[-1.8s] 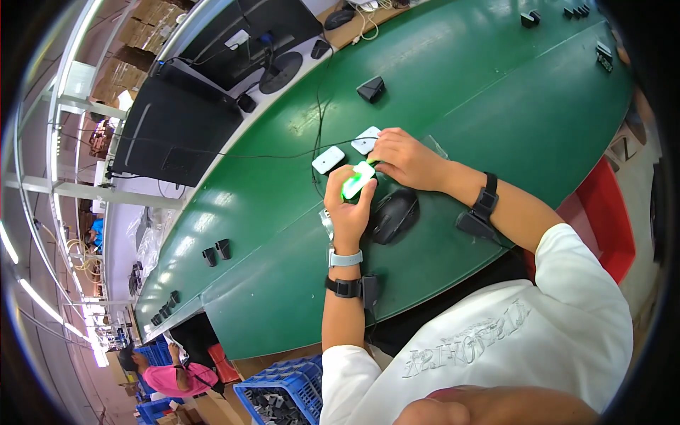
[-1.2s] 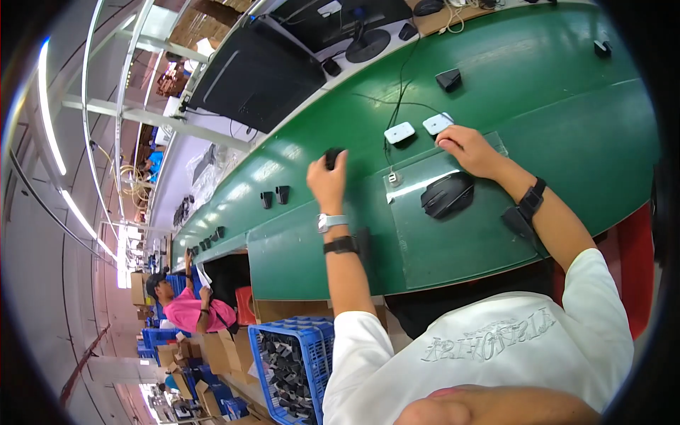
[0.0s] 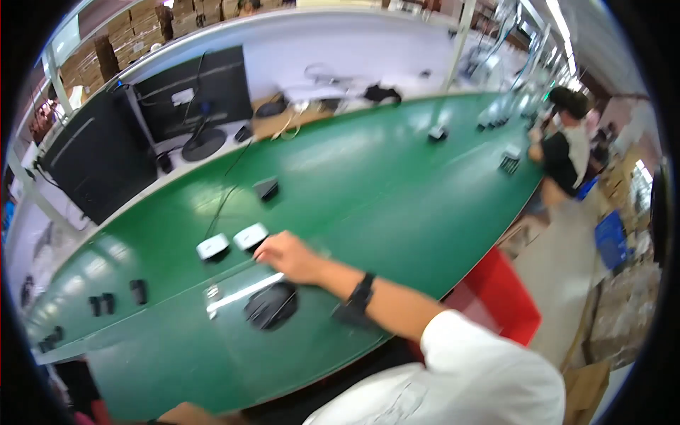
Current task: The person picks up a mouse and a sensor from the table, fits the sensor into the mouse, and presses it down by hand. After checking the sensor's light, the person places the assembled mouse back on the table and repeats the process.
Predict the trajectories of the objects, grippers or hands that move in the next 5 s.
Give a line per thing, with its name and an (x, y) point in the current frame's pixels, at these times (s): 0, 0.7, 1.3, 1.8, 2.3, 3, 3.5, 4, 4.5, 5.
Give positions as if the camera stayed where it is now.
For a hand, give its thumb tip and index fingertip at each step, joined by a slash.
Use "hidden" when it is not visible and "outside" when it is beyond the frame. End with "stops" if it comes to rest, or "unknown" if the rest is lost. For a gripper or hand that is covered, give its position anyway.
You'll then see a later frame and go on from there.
black wireless mouse: (272, 305) (272, 305) (272, 305) (272, 305) (280, 238) (261, 254) (260, 254) (277, 300) stops
black sensor dock with white base: (214, 248) (209, 235) (245, 267) (235, 255) (224, 252) (243, 274) (242, 274) (238, 262) (252, 263) (251, 266)
thin black cable: (237, 214) (233, 218) (240, 218) (222, 220) (191, 227) (201, 257) (202, 252) (227, 210) (241, 217) (240, 221)
right hand: (263, 256)/(262, 255) (266, 254)/(271, 252) (269, 262)/(272, 261) (273, 281)/(265, 248) (295, 237)/(272, 225) (270, 276)/(261, 234) (267, 278)/(259, 233) (286, 307)/(267, 287) (275, 252)/(268, 245) (273, 256)/(267, 248)

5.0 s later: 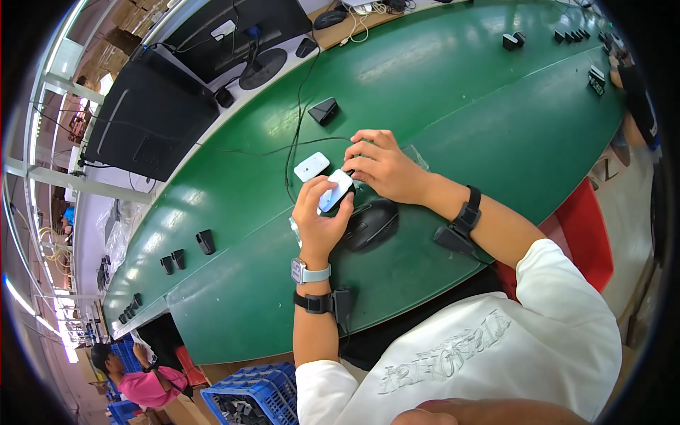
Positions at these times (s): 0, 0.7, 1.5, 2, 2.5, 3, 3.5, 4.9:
black wireless mouse: (370, 224) (370, 224) (370, 224) (370, 224) (370, 224) (362, 225) (358, 159) (362, 223)
black sensor dock with white base: (336, 192) (333, 195) (234, 222) stops
black sensor dock with white base: (312, 168) (312, 168) (312, 168) (342, 176) (349, 181) (304, 186) (341, 178) (331, 174)
thin black cable: (313, 141) (290, 163) (317, 143) (312, 148) (317, 148) (262, 159) (285, 161) (293, 139)
left hand: (348, 195)/(333, 183) (346, 200)/(325, 168) (308, 182)/(282, 161) (334, 190)/(317, 167) (345, 197)/(335, 162) (292, 183)/(296, 169) (342, 190)/(318, 165) (327, 184)/(306, 165)
right hand: (357, 176)/(350, 168) (348, 189)/(346, 182) (358, 163)/(360, 163) (354, 168)/(356, 171) (355, 178)/(358, 176) (382, 233)/(350, 215) (368, 165)/(349, 133) (378, 233)/(352, 214)

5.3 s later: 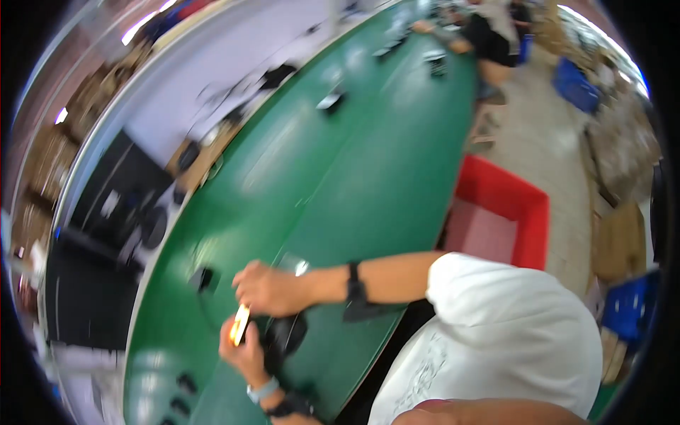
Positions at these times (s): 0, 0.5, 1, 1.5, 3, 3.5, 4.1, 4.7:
black sensor dock with white base: (242, 325) (245, 327) (246, 326) (246, 327) (249, 325) (247, 315) (171, 378) (186, 372)
thin black cable: (209, 295) (221, 295) (226, 288) (226, 289) (227, 292) (232, 285) hidden hidden
left hand: (253, 323)/(241, 316) (251, 327)/(239, 320) (251, 325)/(241, 319) (251, 324)/(241, 319) (250, 329)/(241, 323) (249, 327)/(234, 313) (171, 377)/(165, 373) (181, 321)/(166, 310)

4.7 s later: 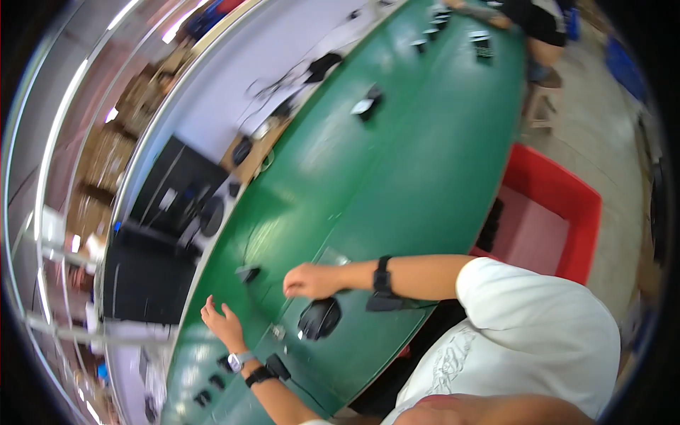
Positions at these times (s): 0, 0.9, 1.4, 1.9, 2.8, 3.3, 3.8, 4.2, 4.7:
black wireless mouse: (319, 319) (319, 319) (319, 319) (319, 319) (292, 286) (281, 284) (277, 305) (276, 305) (283, 293)
black sensor dock with white base: (248, 274) (272, 307) (274, 311) (279, 315) (254, 311) (277, 301) (282, 322) (277, 323) (258, 310)
thin black cable: hidden (254, 292) (258, 293) (260, 297) (222, 306) (243, 301) (233, 322) (233, 319) (234, 307)
left hand: (225, 312)/(211, 303) (275, 309)/(262, 296) (282, 317)/(268, 302) (284, 317)/(276, 301) (248, 314)/(254, 300) (294, 306)/(268, 295) (300, 310)/(286, 299) (299, 312)/(283, 299) (250, 313)/(250, 297)
right hand: (287, 298)/(288, 296) (281, 297)/(280, 293) (289, 304)/(290, 300) (294, 306)/(288, 302) (296, 291)/(279, 285) (291, 297)/(269, 266) (296, 314)/(268, 289) (295, 318)/(270, 289) (299, 311)/(275, 286)

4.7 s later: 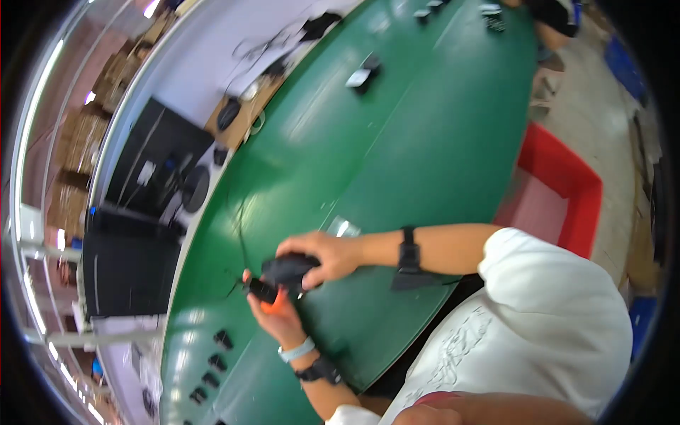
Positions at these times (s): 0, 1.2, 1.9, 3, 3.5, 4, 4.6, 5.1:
black wireless mouse: (291, 270) (332, 308) stops
black sensor dock with white base: (262, 291) (282, 290) (287, 280) (277, 288) (226, 331) hidden hidden hidden
black sensor dock with white base: (358, 81) (358, 81) (358, 81) (358, 81) (358, 81) (358, 81) (209, 190) (276, 286)
thin black cable: (233, 288) (267, 265) hidden (269, 260) (265, 262) (258, 263) (249, 264) (254, 266)
left hand: (252, 295)/(251, 275) (280, 286)/(276, 282) (294, 277)/(286, 273) (283, 297)/(273, 283) (232, 323)/(223, 339) (342, 108)/(316, 87) (186, 202)/(198, 185) (289, 285)/(262, 269)
right hand: (310, 290)/(281, 262) (299, 288)/(301, 278) (306, 274)/(307, 265) (295, 284)/(300, 278) (291, 285)/(292, 284) (294, 292)/(276, 278) (282, 270)/(288, 268) (284, 273)/(285, 269)

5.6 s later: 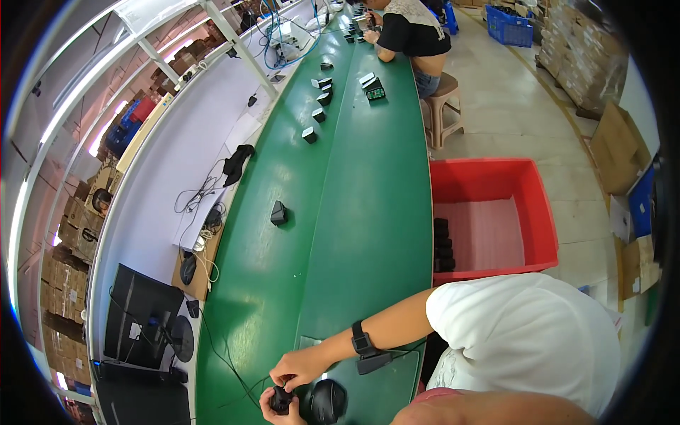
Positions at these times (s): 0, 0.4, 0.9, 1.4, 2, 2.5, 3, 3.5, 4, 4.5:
black wireless mouse: (326, 402) (326, 402) (326, 402) (326, 402) (327, 409) (322, 407) (272, 365) (270, 375) (267, 376) (265, 378)
black sensor dock with white base: (280, 399) (283, 404) (284, 398) (290, 400) (266, 409) (269, 412) (270, 395) stops
thin black cable: (255, 386) (259, 389) (253, 385) (249, 379) (232, 404) (233, 410) (238, 397) (243, 401) stops
left hand: (295, 397)/(273, 389) (298, 402)/(275, 394) (301, 398)/(274, 388) (301, 393)/(282, 390) (251, 409)/(246, 403) (247, 414)/(255, 405) (263, 401)/(252, 387) (280, 393)/(256, 386) (280, 393)/(259, 386) (280, 396)/(261, 391)
right hand: (291, 390)/(289, 386) (290, 391)/(287, 390) (288, 386)/(283, 383) (287, 387)/(284, 388) (347, 407)/(312, 415) (336, 401)/(309, 409) (276, 369)/(260, 360) (282, 385)/(257, 362) (283, 389)/(257, 368) (283, 392)/(259, 367)

